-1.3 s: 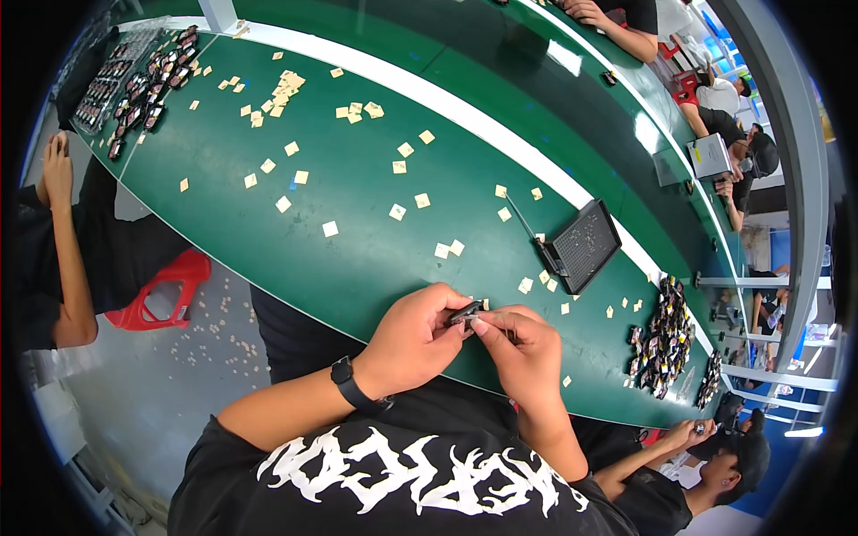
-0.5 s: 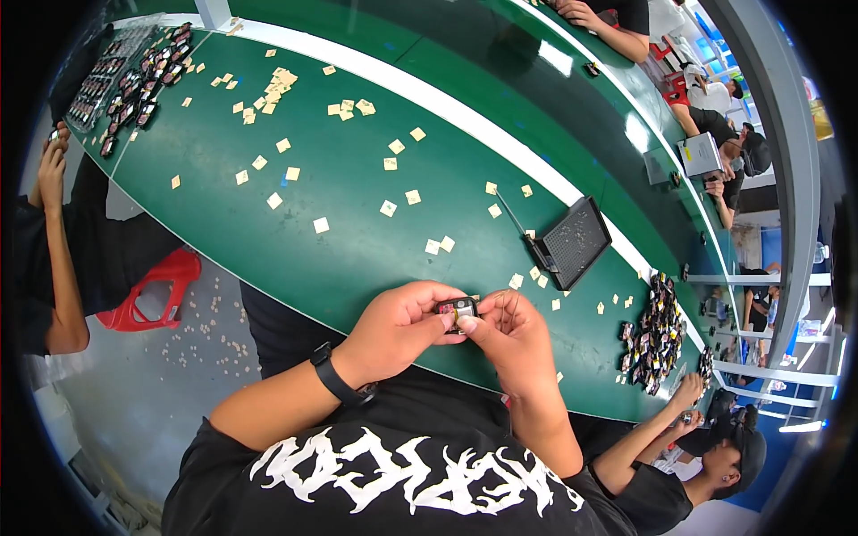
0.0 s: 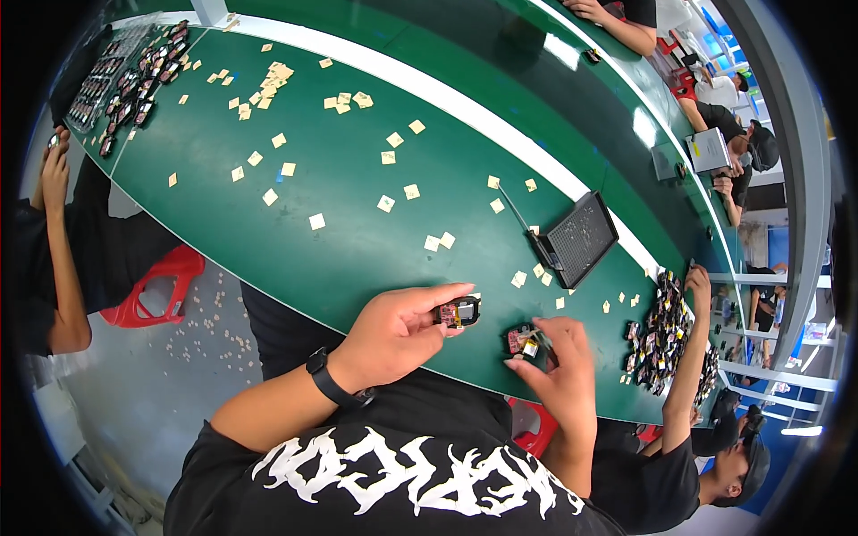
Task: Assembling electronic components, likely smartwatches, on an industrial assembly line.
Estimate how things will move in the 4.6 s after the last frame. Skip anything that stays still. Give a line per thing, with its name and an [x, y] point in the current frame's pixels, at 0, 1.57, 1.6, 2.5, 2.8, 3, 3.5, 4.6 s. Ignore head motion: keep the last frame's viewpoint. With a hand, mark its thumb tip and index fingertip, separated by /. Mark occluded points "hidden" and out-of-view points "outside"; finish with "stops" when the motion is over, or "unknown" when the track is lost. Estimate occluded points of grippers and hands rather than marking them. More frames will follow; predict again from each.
open black smartwatch case: [459, 312] [177, 103] stops
open black smartwatch case: [524, 343] [509, 345] [509, 345] [475, 308] [477, 310] [480, 313] [478, 319] [485, 321]
small metal tweezers: [540, 335] hidden hidden [504, 320] [495, 319] [493, 317] hidden [495, 326]
left hand: [449, 328]/[472, 289] [220, 105]/[211, 87] [264, 129]/[258, 104] [455, 318]/[487, 287] [458, 317]/[490, 289] [463, 319]/[496, 291] [469, 323]/[494, 291] [474, 321]/[502, 295]
right hand: [515, 363]/[539, 326] [488, 361]/[515, 323] [488, 361]/[516, 323] [494, 336]/[496, 334] [488, 336]/[490, 339] [485, 331]/[489, 336] [488, 338]/[492, 336] [503, 340]/[507, 330]

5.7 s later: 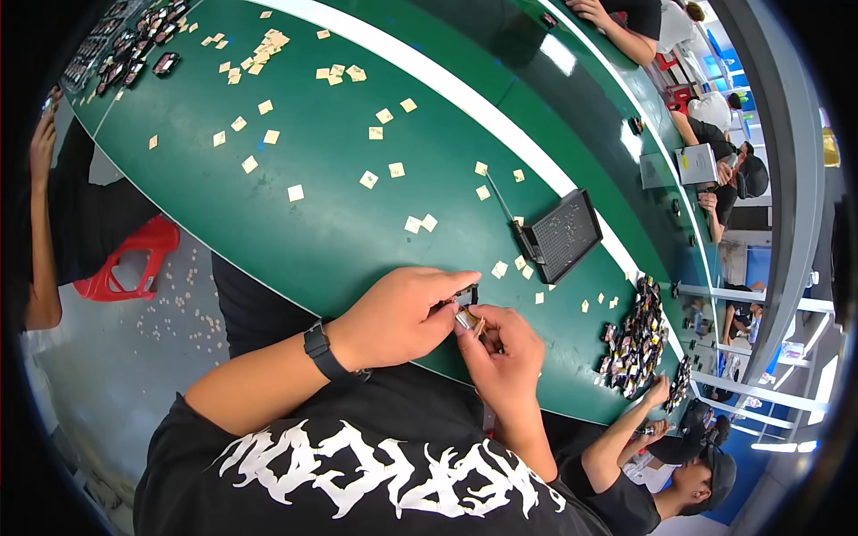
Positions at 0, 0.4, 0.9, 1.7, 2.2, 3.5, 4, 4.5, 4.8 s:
open black smartwatch case: [463, 299] [463, 299] [465, 297] [460, 289] [460, 292] [481, 267] [485, 270] [491, 268] [485, 264]
small metal tweezers: hidden hidden hidden hidden hidden hidden [509, 330] [480, 306] [506, 291]
tan adhesive backing square: [479, 326] [497, 322] [520, 318] [512, 295] hidden [505, 313] hidden hidden hidden
left hand: [448, 307]/[478, 276] [449, 305]/[478, 279] [450, 302]/[478, 277] [445, 298]/[476, 271] [445, 299]/[474, 272] [431, 301]/[463, 278] [429, 303]/[463, 280] [429, 300]/[462, 266] [417, 275]/[431, 244]
right hand: [461, 327]/[474, 313] [467, 321]/[477, 312] [472, 314]/[477, 306] [468, 300]/[471, 301] [463, 297]/[474, 287] [497, 326]/[505, 302] [483, 331]/[524, 335] [488, 327]/[492, 306] [503, 303]/[510, 289]

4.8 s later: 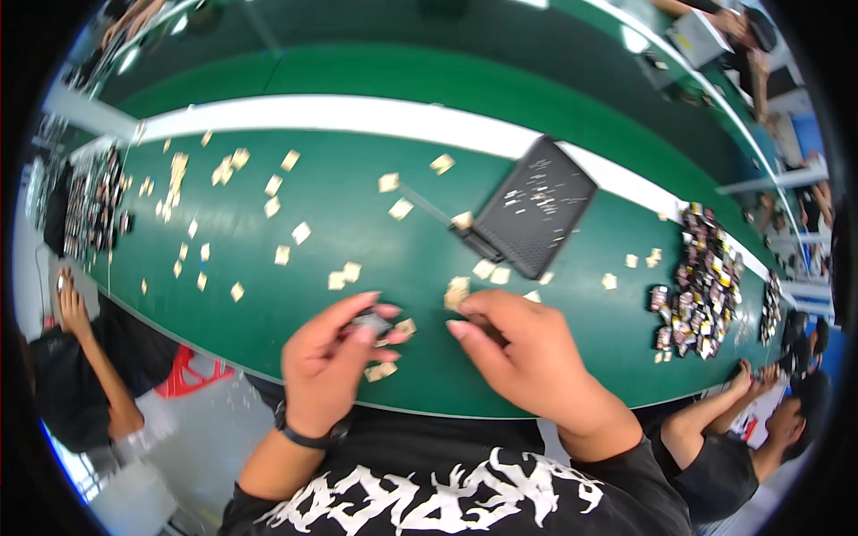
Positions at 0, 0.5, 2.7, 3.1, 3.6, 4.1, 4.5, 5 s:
open black smartwatch case: [371, 323] [140, 253] [135, 264] stops
open black smartwatch case: [658, 297] [654, 295] [462, 345] [462, 341] [464, 345] [463, 341] [470, 349] [471, 348]
left hand: [356, 330]/[360, 292] [136, 251]/[135, 243] [462, 353]/[473, 325] [460, 348]/[470, 329] [457, 351]/[465, 334] [460, 353]/[470, 336] [459, 365]/[475, 336] [464, 365]/[478, 341]
right hand: [462, 331]/[467, 311] [650, 319]/[662, 298] [482, 381]/[488, 358] [488, 356]/[488, 353] [483, 359]/[487, 351] [481, 353]/[477, 343] [479, 344]/[491, 333] [484, 343]/[484, 337]

